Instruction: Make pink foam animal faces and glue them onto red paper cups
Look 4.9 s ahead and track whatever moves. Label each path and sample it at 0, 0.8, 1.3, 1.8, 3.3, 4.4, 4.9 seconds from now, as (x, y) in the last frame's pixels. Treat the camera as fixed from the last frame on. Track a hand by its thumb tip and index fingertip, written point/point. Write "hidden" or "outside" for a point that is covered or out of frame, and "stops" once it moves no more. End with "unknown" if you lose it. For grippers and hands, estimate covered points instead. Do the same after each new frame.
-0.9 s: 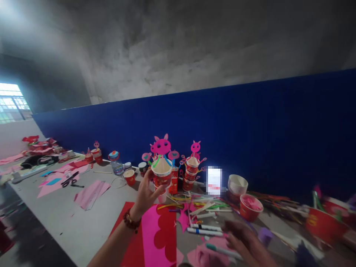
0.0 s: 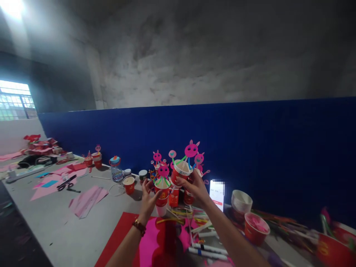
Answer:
red paper cup with pink animal face and straw arms: (181, 174) (168, 172) (177, 171) (177, 170) (163, 173) stops
left hand: (160, 189)/(148, 178) (162, 194)/(148, 180) (161, 195)/(150, 181) (164, 195)/(152, 180) (165, 196)/(154, 182) (163, 194)/(152, 180) (165, 189)/(154, 178)
right hand: (178, 178)/(181, 169) (166, 174)/(168, 168) (175, 174)/(177, 168) (176, 172)/(178, 166) (161, 178)/(165, 171) (161, 180)/(166, 174) (162, 180)/(165, 173)

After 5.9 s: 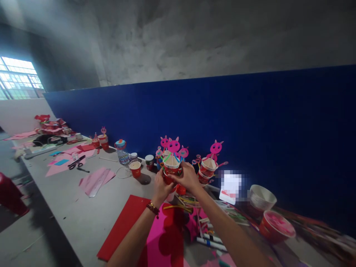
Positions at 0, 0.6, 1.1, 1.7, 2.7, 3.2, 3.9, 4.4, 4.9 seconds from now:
red paper cup with pink animal face and straw arms: (171, 167) (173, 168) (173, 168) (172, 169) (160, 161) (163, 162) (167, 163) stops
stack of decorated red cups with pale pink base: (169, 182) (170, 183) (170, 183) (170, 184) (160, 178) (163, 178) (166, 179) stops
left hand: (176, 180)/(166, 167) (176, 180)/(165, 168) (175, 180)/(166, 168) (177, 181)/(166, 168) (163, 184)/(159, 177) unknown
right hand: (169, 174)/(175, 167) (170, 173)/(178, 166) (170, 174)/(178, 170) (190, 190)/(194, 178) unknown

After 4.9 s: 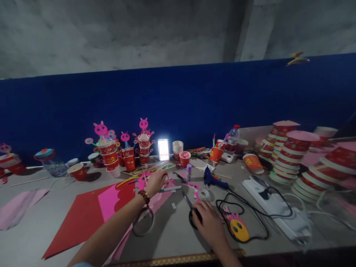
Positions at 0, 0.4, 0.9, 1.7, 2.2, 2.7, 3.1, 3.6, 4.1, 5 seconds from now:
white marker with teal cap: (171, 188) (172, 188) (169, 177) (164, 181) (160, 185) (162, 185) (163, 185) (165, 185) (167, 183) (167, 183)
bunch of white markers: (169, 182) (166, 180) (168, 172) (162, 177) (159, 180) (151, 188) (152, 187) (150, 182) stops
left hand: (164, 176)/(168, 176) (166, 191)/(166, 189) (163, 179)/(163, 179) (171, 195)/(175, 185) (153, 185)/(156, 183) (157, 181)/(159, 171) (156, 177)/(159, 170) (163, 171)/(162, 164) (163, 169)/(164, 163) (143, 162)/(142, 153)
right hand: (195, 211)/(191, 210) (194, 210)/(191, 209) (194, 210)/(191, 209) (171, 205)/(167, 187) (164, 184)/(159, 175) (158, 187)/(159, 173) (160, 186)/(160, 175) (161, 189)/(160, 178) (164, 159)/(162, 152) (149, 159)/(149, 155)

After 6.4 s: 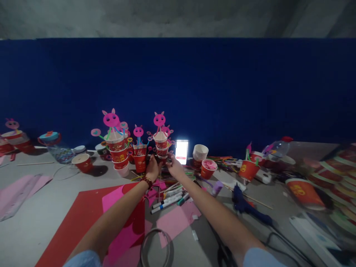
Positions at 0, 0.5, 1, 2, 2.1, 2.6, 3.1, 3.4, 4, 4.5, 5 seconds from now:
empty red printed paper cup: (200, 152) (200, 152) (199, 152) (187, 188) (181, 219) (176, 235) (176, 236) (166, 233) (175, 234) (172, 235) (170, 246)
black-handled scissors: (220, 247) (220, 247) (220, 247) (220, 247) (220, 247) (220, 247) (220, 247) (220, 247) (220, 247) (224, 246) (201, 220)
left hand: (161, 162)/(157, 153) (162, 161)/(160, 157) (163, 207)/(172, 200) (166, 240)/(169, 220) (167, 236)/(168, 206) (183, 257)/(179, 207) (173, 237)/(182, 222) (169, 223)/(177, 225) (175, 223)/(179, 211) (168, 224)/(177, 206) (162, 221)/(182, 232)
right hand: (165, 162)/(166, 158) (168, 164)/(167, 155) (198, 150)/(198, 146) (200, 183)/(200, 191) (196, 212)/(197, 222) (223, 238)/(215, 222) (226, 243)/(221, 238) (232, 207)/(227, 203) (230, 261)/(218, 236) (228, 249)/(219, 247) (205, 220)/(196, 213)

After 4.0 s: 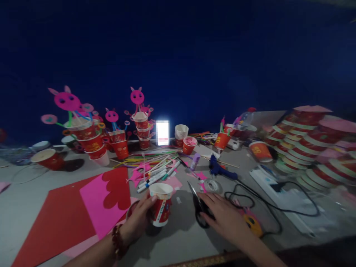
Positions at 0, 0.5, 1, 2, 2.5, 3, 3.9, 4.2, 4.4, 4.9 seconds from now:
empty red printed paper cup: (160, 204) (157, 206) (154, 214) (163, 208) (159, 198) (163, 204) (165, 205) (171, 212) (169, 210) (164, 200)
black-handled scissors: (199, 204) (201, 202) (180, 187) (175, 195) (180, 195) (185, 194) (193, 193) (185, 199) (183, 200) (188, 208)
left hand: (157, 194)/(162, 185) (150, 196)/(160, 181) (143, 195)/(164, 200) (151, 219)/(167, 200) (153, 192)/(159, 177) (160, 200)/(162, 185) (155, 190)/(163, 187) (161, 198)/(168, 195) (163, 200)/(167, 200) (159, 193)/(162, 196)
right hand: (206, 211)/(197, 196) (203, 202)/(197, 203) (183, 185)/(176, 182) (172, 201)/(163, 196) unknown

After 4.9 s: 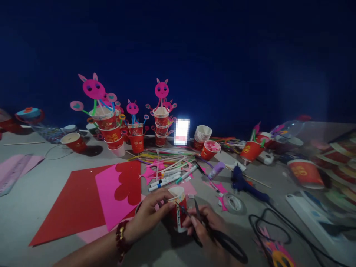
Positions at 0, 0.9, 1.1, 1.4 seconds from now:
empty red printed paper cup: (177, 209) (177, 209) (175, 206) (170, 197)
right hand: (191, 214)/(186, 215) (192, 214)/(180, 211) (191, 216)/(179, 212) (189, 218)/(178, 216)

